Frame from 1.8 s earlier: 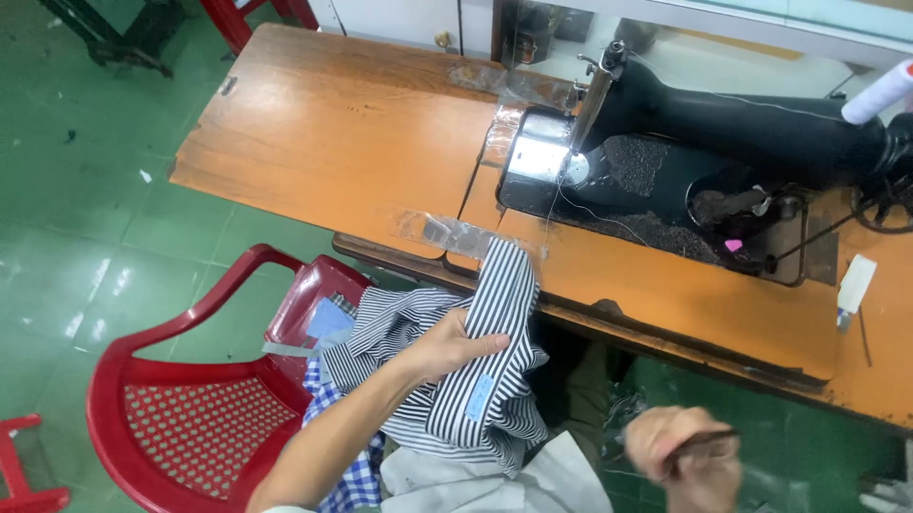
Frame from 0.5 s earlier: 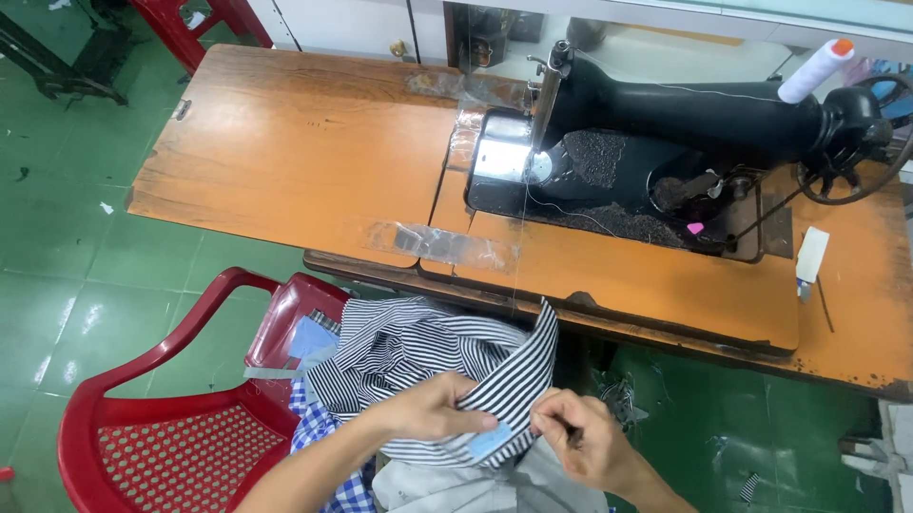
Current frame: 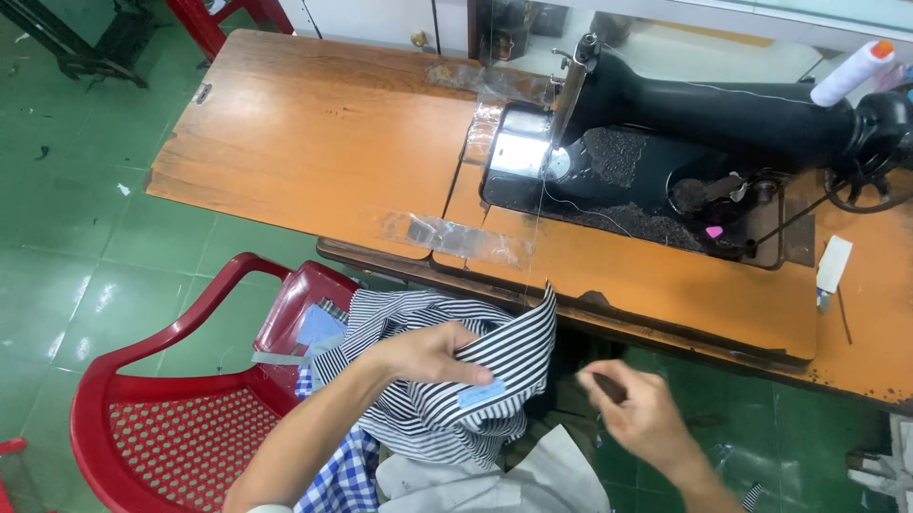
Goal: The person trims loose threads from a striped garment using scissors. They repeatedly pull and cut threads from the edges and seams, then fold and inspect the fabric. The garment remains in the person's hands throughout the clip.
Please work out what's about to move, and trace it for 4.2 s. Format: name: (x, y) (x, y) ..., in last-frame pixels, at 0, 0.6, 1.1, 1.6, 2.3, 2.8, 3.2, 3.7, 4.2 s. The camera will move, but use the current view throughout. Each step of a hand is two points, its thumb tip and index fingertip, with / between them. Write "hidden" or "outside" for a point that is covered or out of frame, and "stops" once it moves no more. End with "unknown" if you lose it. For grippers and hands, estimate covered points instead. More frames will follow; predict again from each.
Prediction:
black and white striped garment: (439, 373) (453, 364) (432, 353) (440, 341) (441, 339) (440, 344) (442, 341) (443, 344) (447, 355)
large dark metal scissors: (628, 399) (596, 378) (624, 402) (633, 438) (636, 438) (625, 440) (635, 440) (636, 440) (613, 420)
left hand: (488, 382)/(468, 385) (497, 411)/(504, 403) (490, 351)/(479, 337) (506, 333)/(490, 317) (509, 340)/(510, 324) (511, 351)/(510, 343) (514, 348)/(510, 347) (514, 350)/(502, 350) (518, 374)/(520, 363)
right hand: (587, 389)/(580, 379) (554, 365)/(583, 387) (581, 381)/(568, 398) (564, 400)/(578, 403) (558, 405)/(572, 406) (551, 406)/(566, 413) (564, 404)/(583, 415) (561, 403)/(584, 418) (558, 408)/(577, 431)

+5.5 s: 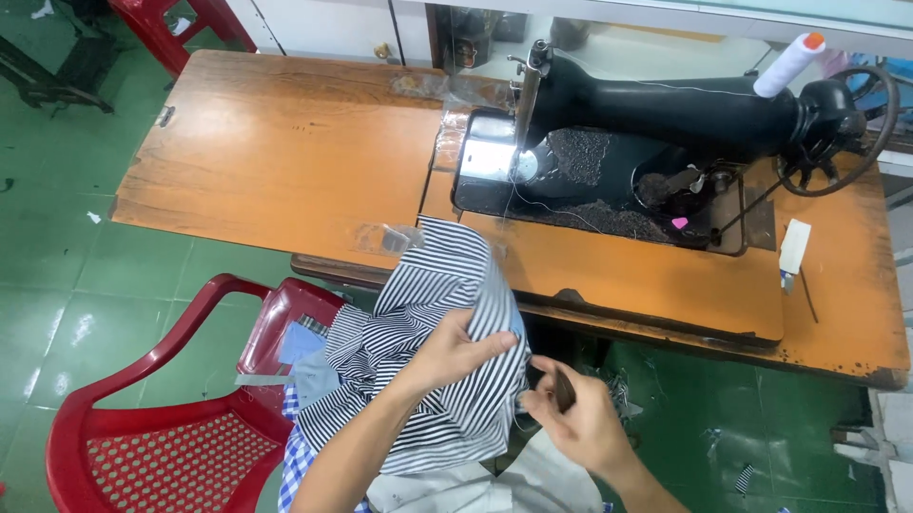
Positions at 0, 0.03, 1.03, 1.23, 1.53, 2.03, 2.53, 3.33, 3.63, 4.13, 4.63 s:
black and white striped garment: (425, 353) (425, 353) (425, 327) (425, 328) (424, 327) (430, 330) (436, 348) (425, 336) (426, 336) (431, 340) (434, 340)
large dark metal scissors: (569, 399) (565, 396) (614, 434) (615, 436) (613, 436) (596, 421) (586, 418) (625, 434) (625, 434) (610, 423) (610, 400)
left hand: (513, 340)/(497, 353) (515, 344)/(500, 353) (506, 331)/(503, 339) (511, 334)/(508, 334) (512, 335)/(508, 342) (517, 357)/(506, 359) (515, 377)/(501, 373) (509, 343)/(501, 352) (509, 347)/(505, 352) (511, 363)/(517, 361) (511, 364)/(506, 368)
right hand: (523, 393)/(515, 382) (519, 390)/(510, 379) (557, 398)/(555, 387) (555, 398)/(563, 399) (552, 400)/(560, 402) (542, 405)/(550, 428) (557, 423)/(558, 435) (557, 397)/(573, 408) (556, 398)/(572, 407) (551, 403)/(565, 426) (595, 405)/(591, 433)

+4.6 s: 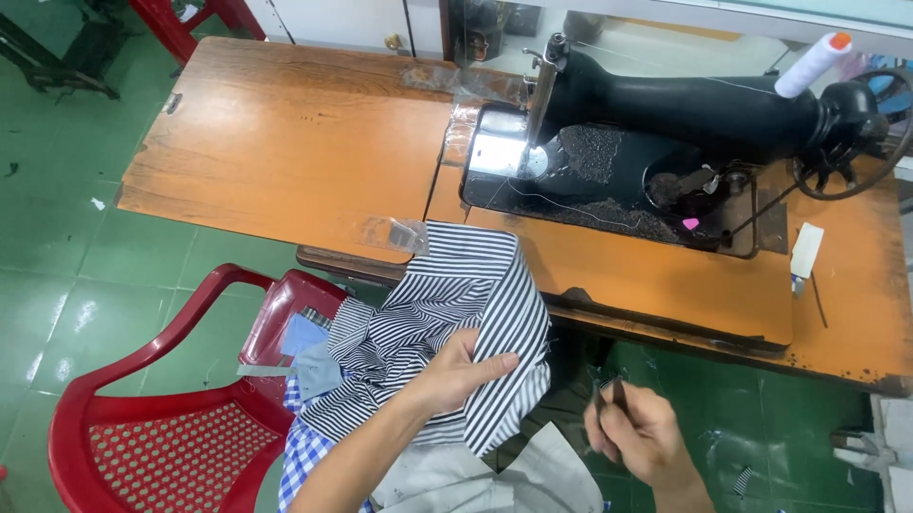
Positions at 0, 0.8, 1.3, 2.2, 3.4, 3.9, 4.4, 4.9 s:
large dark metal scissors: (616, 402) (610, 414) (596, 426) (614, 446) (620, 448) (601, 424) (580, 416) (557, 454)
left hand: (516, 363)/(512, 367) (539, 355)/(528, 372) (525, 331)/(523, 339) (493, 344)/(483, 335) (502, 355)/(502, 355) (509, 366)/(508, 361) (523, 354)/(508, 373) (519, 337)/(491, 362)
right hand: (600, 406)/(595, 433) (570, 384)/(564, 375) (558, 405)/(547, 397) (550, 411)/(562, 415) (551, 412)/(565, 417) (548, 411)/(558, 431) (524, 407)/(551, 362) (530, 425)/(522, 420)

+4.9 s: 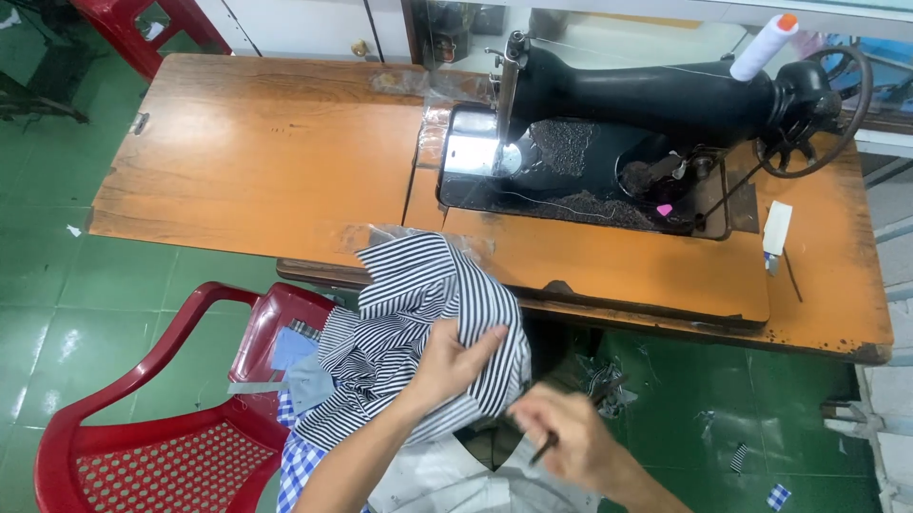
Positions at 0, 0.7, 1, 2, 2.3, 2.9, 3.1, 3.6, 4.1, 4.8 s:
black and white striped garment: (417, 339) (422, 341) (425, 343) (546, 351) (503, 364) (481, 373) (479, 374) (481, 376) stops
large dark metal scissors: (548, 445) (578, 388) (587, 394) (776, 409) (665, 388) (606, 408) (602, 405) (602, 409) (587, 403) (614, 410)
left hand: (503, 332)/(477, 358) (517, 344)/(482, 373) (519, 345)/(477, 374) (513, 439)/(562, 339) (556, 389)/(542, 346) (545, 350)/(552, 321) (543, 347)/(551, 319) (541, 351)/(550, 322) (541, 366)/(553, 340) (543, 370)/(557, 345)
right hand: (519, 418)/(512, 414) (540, 370)/(539, 366) (551, 368)/(547, 360) (748, 386)/(730, 406) (637, 352)/(632, 396) (583, 383)/(575, 372) (568, 379)/(571, 379) (567, 383)/(569, 386) (561, 387)/(562, 413) (573, 379)/(564, 369)

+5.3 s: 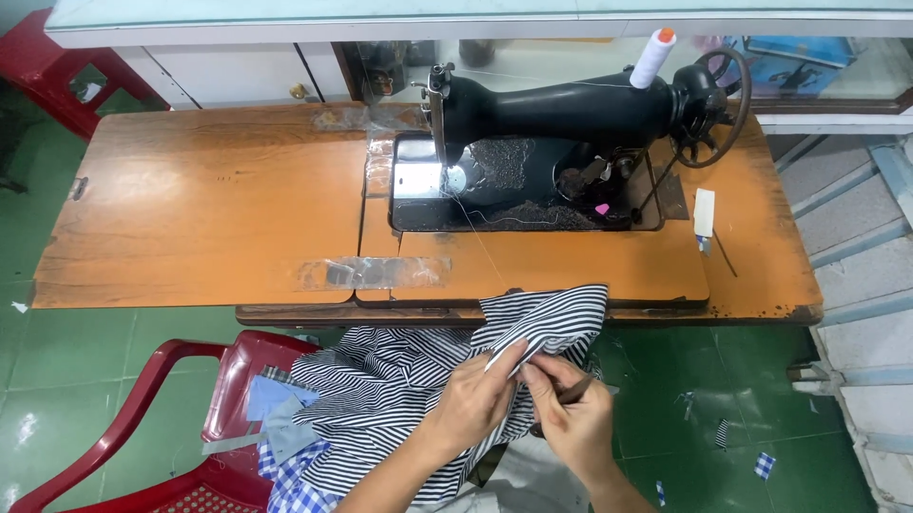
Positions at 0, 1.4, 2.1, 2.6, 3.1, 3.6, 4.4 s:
black and white striped garment: (445, 393) (430, 399) (433, 402) (435, 401) (435, 402) stops
large dark metal scissors: (571, 395) (555, 402) (552, 404) (541, 396) (553, 399) (583, 398) (558, 396)
left hand: (511, 371)/(520, 343) (476, 350)/(483, 324) (486, 365)/(497, 333) (486, 368)/(495, 339) (482, 371)/(502, 348) (474, 377)/(506, 355) (475, 365)/(484, 332)
right hand: (527, 375)/(528, 361) (537, 382)/(530, 351) (512, 383)/(514, 397) (532, 388)/(518, 399) (513, 380)/(499, 372) (543, 380)/(533, 378) (499, 378)/(502, 345)

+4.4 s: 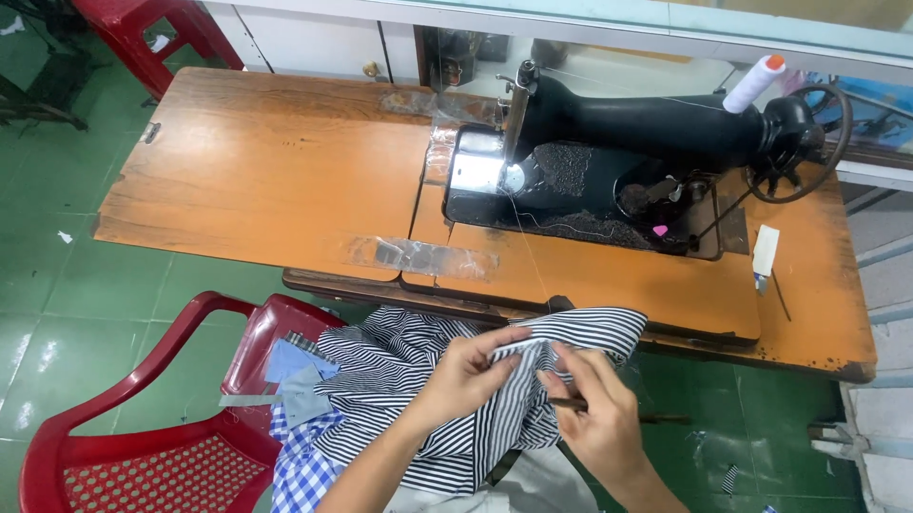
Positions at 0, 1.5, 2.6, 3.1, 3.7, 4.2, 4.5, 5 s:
black and white striped garment: (468, 395) (463, 395) (462, 390) (443, 392) (416, 395) (411, 401) (423, 426) (428, 420)
large dark metal scissors: (599, 409) (582, 382) (583, 384) (629, 270) (623, 254) stops
left hand: (518, 363)/(532, 333) (513, 370)/(529, 340) (504, 362)/(514, 343) (363, 401)/(380, 377) (317, 426)/(335, 405) (423, 507)/(437, 432) (389, 463)/(386, 471) (412, 378)/(401, 386)
right hand: (544, 381)/(552, 348) (551, 370)/(554, 332) (553, 379)/(557, 341) (539, 246)/(558, 227) (513, 396)/(485, 380) (449, 499)/(480, 499) (458, 442)/(433, 437) (508, 416)/(496, 403)

